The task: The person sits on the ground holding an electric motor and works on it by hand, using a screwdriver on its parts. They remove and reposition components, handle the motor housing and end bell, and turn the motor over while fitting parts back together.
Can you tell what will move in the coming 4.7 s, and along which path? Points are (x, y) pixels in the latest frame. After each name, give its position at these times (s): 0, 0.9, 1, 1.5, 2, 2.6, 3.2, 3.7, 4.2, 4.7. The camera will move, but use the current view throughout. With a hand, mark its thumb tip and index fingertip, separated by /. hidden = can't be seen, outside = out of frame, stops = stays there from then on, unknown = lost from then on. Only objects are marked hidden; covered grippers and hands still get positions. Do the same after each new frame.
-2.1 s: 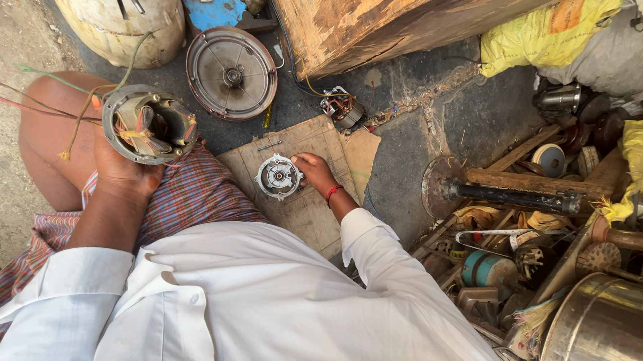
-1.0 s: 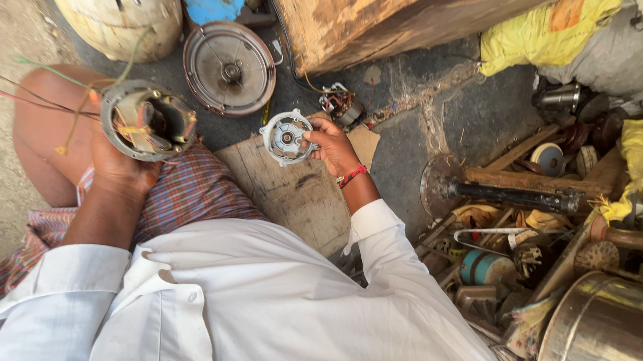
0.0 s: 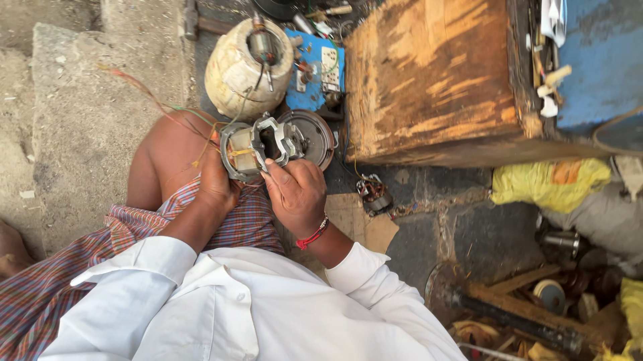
motor housing with stator and loose wires: (244, 150) (236, 151) (235, 151) (237, 160) (224, 166) (216, 165) (218, 166) stops
silver cast metal end bell: (278, 142) (253, 150) (253, 150) (290, 158) (347, 198) (337, 196) stops
left hand: (211, 132)/(242, 132) (204, 130)/(242, 131) (205, 131)/(244, 132) (209, 138)/(242, 142) (200, 146)/(228, 148) (203, 149)/(224, 153) (206, 152)/(224, 154) (200, 146)/(226, 152) stops
right hand: (264, 176)/(267, 161) (255, 183)/(254, 175) (259, 178)/(270, 165) (298, 177)/(311, 136) (338, 196)/(358, 187) (370, 211)/(379, 205) (377, 211)/(392, 196) (375, 207)/(388, 198) (379, 207)/(387, 206) (379, 201)/(391, 201)

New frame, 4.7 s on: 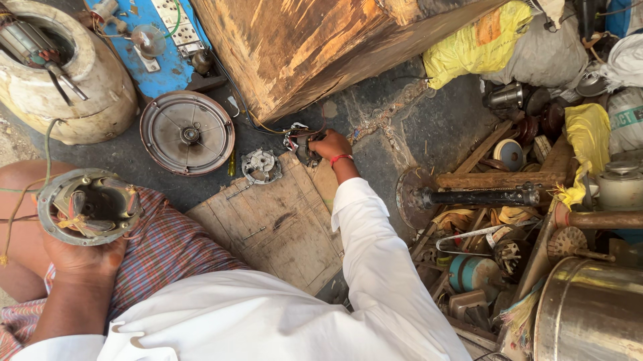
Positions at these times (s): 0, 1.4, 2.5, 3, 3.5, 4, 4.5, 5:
motor housing with stator and loose wires: (89, 207) (95, 203) (89, 203) (88, 203) (104, 195) (98, 194) (108, 188) (94, 189)
small stator with copper windings: (306, 146) (293, 137) (252, 133) (244, 141) hidden hidden hidden hidden
rotor with shaft and black fan: hidden hidden hidden (270, 130) (247, 150) (153, 182) (119, 195) (109, 198)
left hand: (36, 202)/(81, 185) (42, 195)/(87, 180) (37, 191)/(80, 173) (35, 193)/(82, 174) (45, 184)/(85, 171) (31, 183)/(71, 166) (45, 185)/(68, 169) (21, 189)/(54, 170)
right hand: (311, 146)/(324, 139) (298, 145)/(306, 127) (261, 141)/(265, 114) (270, 141)/(277, 120) (264, 154)/(254, 138) (177, 202)/(152, 151) (143, 217)/(107, 166) (138, 222)/(98, 168)

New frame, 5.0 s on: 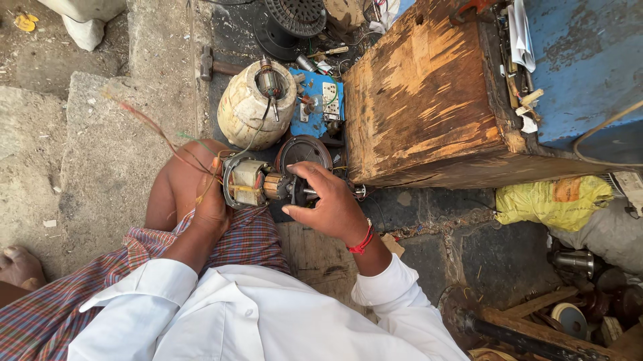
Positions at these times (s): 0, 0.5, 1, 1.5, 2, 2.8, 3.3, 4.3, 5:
motor housing with stator and loose wires: (245, 182) (241, 183) (241, 183) (241, 180) (238, 180) (238, 180) (232, 178) stops
rotor with shaft and black fan: (283, 188) (279, 191) (275, 191) (274, 186) (274, 183) (268, 176) (259, 174) (258, 175) (262, 172)
right hand: (287, 211)/(291, 167) (282, 214)/(288, 169) (282, 220)/(280, 175) (280, 218)/(276, 169) (294, 195)/(295, 166) (285, 177)/(293, 169) (278, 177)/(282, 167) (271, 176)/(276, 166) (282, 171)/(287, 162)

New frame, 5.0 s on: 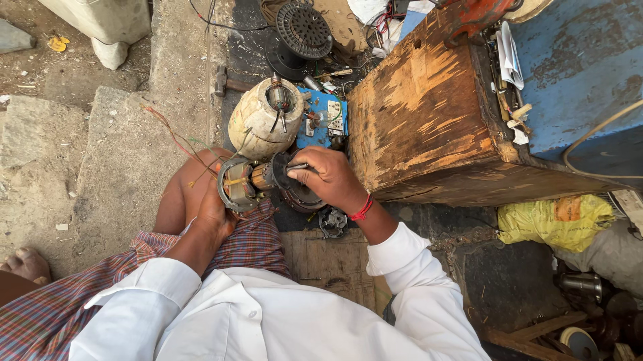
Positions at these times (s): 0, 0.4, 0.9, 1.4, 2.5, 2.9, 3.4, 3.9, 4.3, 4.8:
rotor with shaft and black fan: (271, 174) (268, 177) (263, 172) (266, 177) (278, 193) (274, 190) (275, 189) (275, 186) (276, 181) (271, 171)
left hand: (215, 163)/(246, 172) (207, 166)/(237, 167) (203, 166)/(230, 166) (202, 165)/(220, 161) (219, 171)/(221, 165) (215, 169)/(223, 164) (217, 171)/(225, 167) (217, 171)/(224, 168) (219, 166)/(226, 165) (213, 161)/(224, 160)
right hand: (290, 174)/(294, 166) (285, 181)/(291, 172) (278, 174)/(285, 169) (283, 184)/(286, 175) (273, 209)/(277, 180) (271, 204)/(272, 181) (275, 204)/(272, 180) (273, 199)/(272, 176) (270, 199)/(271, 164) (278, 182)/(285, 144)

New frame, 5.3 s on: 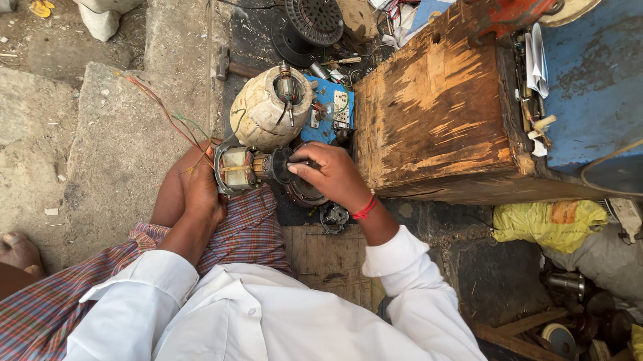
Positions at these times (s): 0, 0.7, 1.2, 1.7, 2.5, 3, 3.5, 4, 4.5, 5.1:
rotor with shaft and black fan: (273, 165) (266, 157) (275, 152) (267, 160) (263, 165) (263, 168) (265, 170) (265, 170) (270, 172) (281, 167)
left hand: (207, 149)/(224, 149) (212, 152)/(243, 157) (215, 153)/(241, 160) (214, 153)/(242, 160) (214, 153)/(243, 163) (223, 157)/(244, 163) (220, 156)/(242, 162) stops
right hand: (292, 169)/(295, 160) (282, 149)/(281, 142) (295, 146)/(293, 136) (287, 152)/(284, 143) (275, 162)/(275, 152) (273, 169)/(274, 160) (276, 174)/(276, 162) (272, 179)/(277, 159) (258, 196)/(278, 145) (271, 188)/(292, 138)

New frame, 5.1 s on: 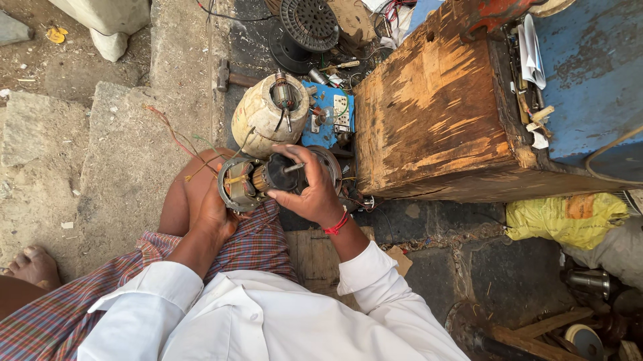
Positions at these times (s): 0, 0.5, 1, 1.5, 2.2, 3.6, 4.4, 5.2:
motor housing with stator and loose wires: (241, 183) (241, 183) (247, 178) (262, 172) (260, 171) (260, 172) (266, 176) (299, 187)
rotor with shaft and black fan: (276, 174) (283, 174) (286, 171) (299, 167) (295, 162) (361, 189) (300, 224) hidden
left hand: (217, 166)/(246, 172) (213, 165)/(246, 169) (219, 160)/(244, 160) (234, 154)/(254, 150) (235, 150)/(260, 154) (234, 153)/(257, 156) (241, 156)/(255, 156) (279, 169)/(284, 168)
right hand: (268, 196)/(285, 145) (288, 186)/(300, 151) (286, 190)/(304, 158) (297, 189)/(312, 149) (289, 184)/(306, 153) (385, 192)/(382, 194) (315, 217)/(310, 218) (329, 188)/(316, 173)

